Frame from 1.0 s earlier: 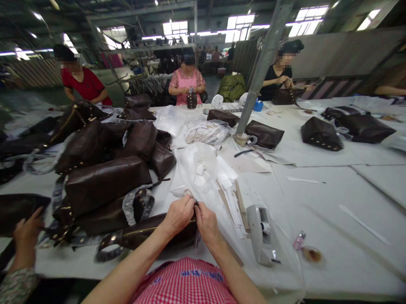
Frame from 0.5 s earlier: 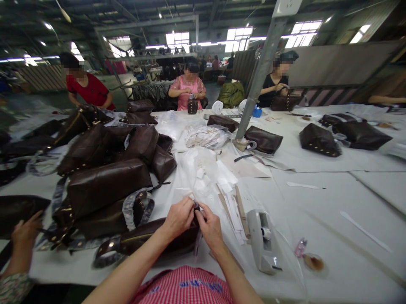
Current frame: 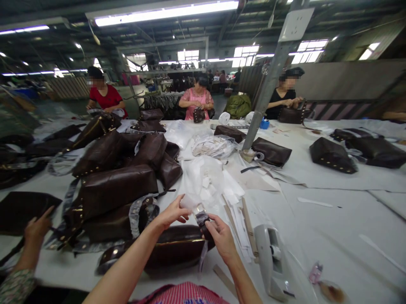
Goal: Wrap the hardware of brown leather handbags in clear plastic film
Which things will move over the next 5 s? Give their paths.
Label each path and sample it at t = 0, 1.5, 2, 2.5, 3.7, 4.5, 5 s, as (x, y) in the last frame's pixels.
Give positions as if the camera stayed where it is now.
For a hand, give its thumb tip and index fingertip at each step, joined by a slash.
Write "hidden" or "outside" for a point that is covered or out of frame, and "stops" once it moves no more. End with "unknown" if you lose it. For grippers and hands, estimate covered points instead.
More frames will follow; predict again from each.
brown leather handbag: (168, 248) (160, 256) hidden hidden (160, 262) (165, 263) (165, 259)
clear plastic film sleeve: (192, 205) (200, 213) hidden hidden (196, 293) (197, 301) (196, 297)
left hand: (189, 212)/(188, 196) (205, 226)/(208, 224) unknown
right hand: (206, 221)/(203, 216) (208, 226)/(209, 226) unknown

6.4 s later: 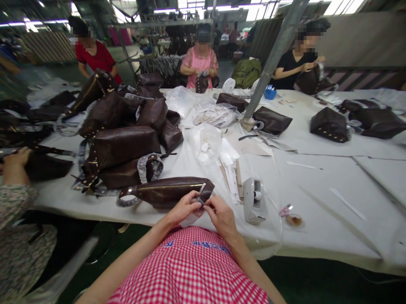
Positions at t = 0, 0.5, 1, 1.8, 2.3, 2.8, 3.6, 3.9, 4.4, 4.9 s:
clear plastic film sleeve: (193, 214) (196, 211) (200, 210) (198, 202) (196, 199) (198, 202) (185, 212) (188, 212) (182, 210) (185, 189)
left hand: (203, 205)/(203, 199) (200, 210)/(202, 205) (202, 207)/(202, 200) (188, 219)/(190, 216) (198, 208)/(197, 205) (202, 204)/(200, 202) (195, 194)/(197, 204) (197, 196)/(198, 203) (195, 190)/(193, 195) (188, 189)/(190, 189)
right hand: (206, 206)/(205, 208) (206, 207)/(206, 210) (208, 207)/(206, 209) (210, 189)/(209, 191) (206, 191)/(205, 194) (209, 191)/(207, 194) (201, 190)/(203, 191) (201, 194)/(202, 193) (201, 196)/(200, 191) (195, 192)/(193, 192)

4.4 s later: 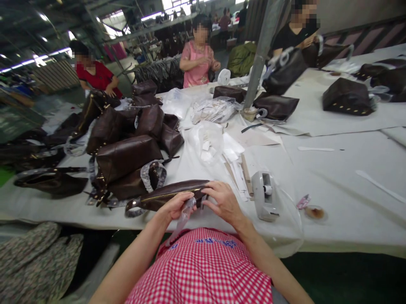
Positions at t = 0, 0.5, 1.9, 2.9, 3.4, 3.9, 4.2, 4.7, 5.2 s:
brown leather handbag: (170, 195) (173, 197) (166, 199) (164, 201) (165, 200) (169, 195) (170, 197) (172, 199) (172, 201)
clear plastic film sleeve: (185, 217) (185, 196) (169, 183) (187, 168) (188, 170) (190, 215) (186, 222) (190, 221) (195, 216)
left hand: (195, 195)/(195, 199) (186, 196)/(188, 195) (191, 195)/(192, 197) (192, 186)/(194, 189) (194, 187)/(196, 190) (188, 195)/(191, 204) (190, 204)/(197, 210) (200, 209)/(201, 210) (197, 219)/(196, 222)
right hand: (203, 200)/(201, 195) (197, 196)/(195, 197) (195, 192)/(195, 197) (201, 185)/(201, 190) (203, 185)/(201, 181) (204, 193)/(197, 196) (199, 199)/(193, 201) (205, 210)/(204, 208) (204, 212)/(204, 214)

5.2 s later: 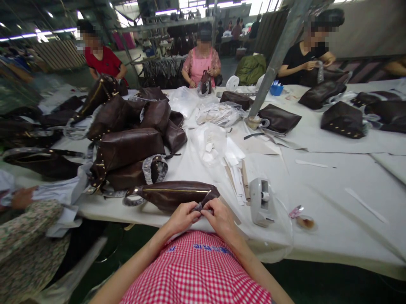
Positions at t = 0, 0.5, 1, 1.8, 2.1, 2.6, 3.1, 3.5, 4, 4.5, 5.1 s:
clear plastic film sleeve: (196, 212) (198, 211) (199, 208) (203, 210) (206, 210) (204, 211) (207, 215) (208, 213) (205, 213) (205, 211) (205, 209)
left hand: (199, 215)/(197, 218) (199, 216)/(197, 218) (201, 214)/(201, 214) (208, 200)/(203, 204) (210, 200)/(205, 203) (205, 202)/(203, 197) (204, 207)/(207, 209) (206, 204)/(208, 209) (205, 200)/(205, 203) (204, 204)/(202, 208) (212, 193)/(212, 197)
right hand: (206, 209)/(205, 211) (203, 210)/(205, 211) (206, 208)/(204, 210) (217, 209)/(214, 210) (216, 210)/(212, 211) (214, 210)/(213, 215) (217, 211)/(214, 214) (218, 210)/(215, 211) (216, 207)/(212, 208) (219, 191)/(217, 196) (214, 196)/(212, 193)

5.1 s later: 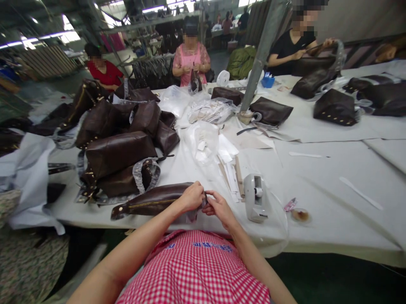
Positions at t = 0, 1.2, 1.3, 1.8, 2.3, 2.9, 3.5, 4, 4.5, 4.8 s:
brown leather handbag: (160, 200) (159, 201) (159, 200) (161, 198) (158, 199) (157, 202) (154, 197) (152, 194) (152, 193) (152, 191)
clear plastic film sleeve: (196, 211) (197, 200) (196, 199) (190, 207) (190, 202) (185, 213) (190, 199) (189, 198) (194, 197) (194, 197)
left hand: (202, 194)/(203, 199) (193, 209)/(192, 202) (193, 209)/(191, 201) (189, 214)/(189, 212) (186, 207)/(185, 208) (181, 226)/(188, 209) (179, 220)/(185, 210) (183, 213)/(183, 210) (188, 213)/(187, 214) (188, 203)/(189, 210)
right hand: (205, 197)/(204, 195) (203, 197)/(206, 201) (204, 198)/(207, 202) (206, 194)/(209, 201) (206, 205)/(200, 189) (195, 210)/(184, 200) (185, 216)/(175, 206) (200, 215)/(193, 199) (193, 203)/(188, 211) (188, 209)/(186, 212)

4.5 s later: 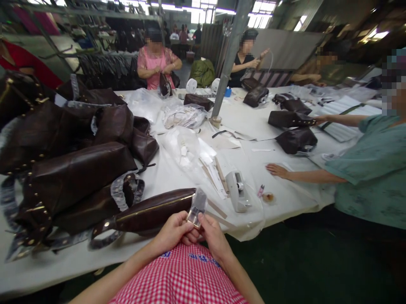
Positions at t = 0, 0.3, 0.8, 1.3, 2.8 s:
brown leather handbag: (151, 215) (150, 212) (144, 216) (137, 213) (164, 227)
clear plastic film sleeve: (198, 206) (198, 206) (198, 217) (210, 194) hidden
left hand: (198, 225)/(194, 226) (196, 214)/(195, 221) (202, 195)/(206, 204) (208, 199)/(208, 200) (101, 264)/(104, 245)
right hand: (200, 212)/(194, 223) (196, 220)/(193, 224) (195, 237)/(194, 242) (225, 199)/(225, 197) unknown

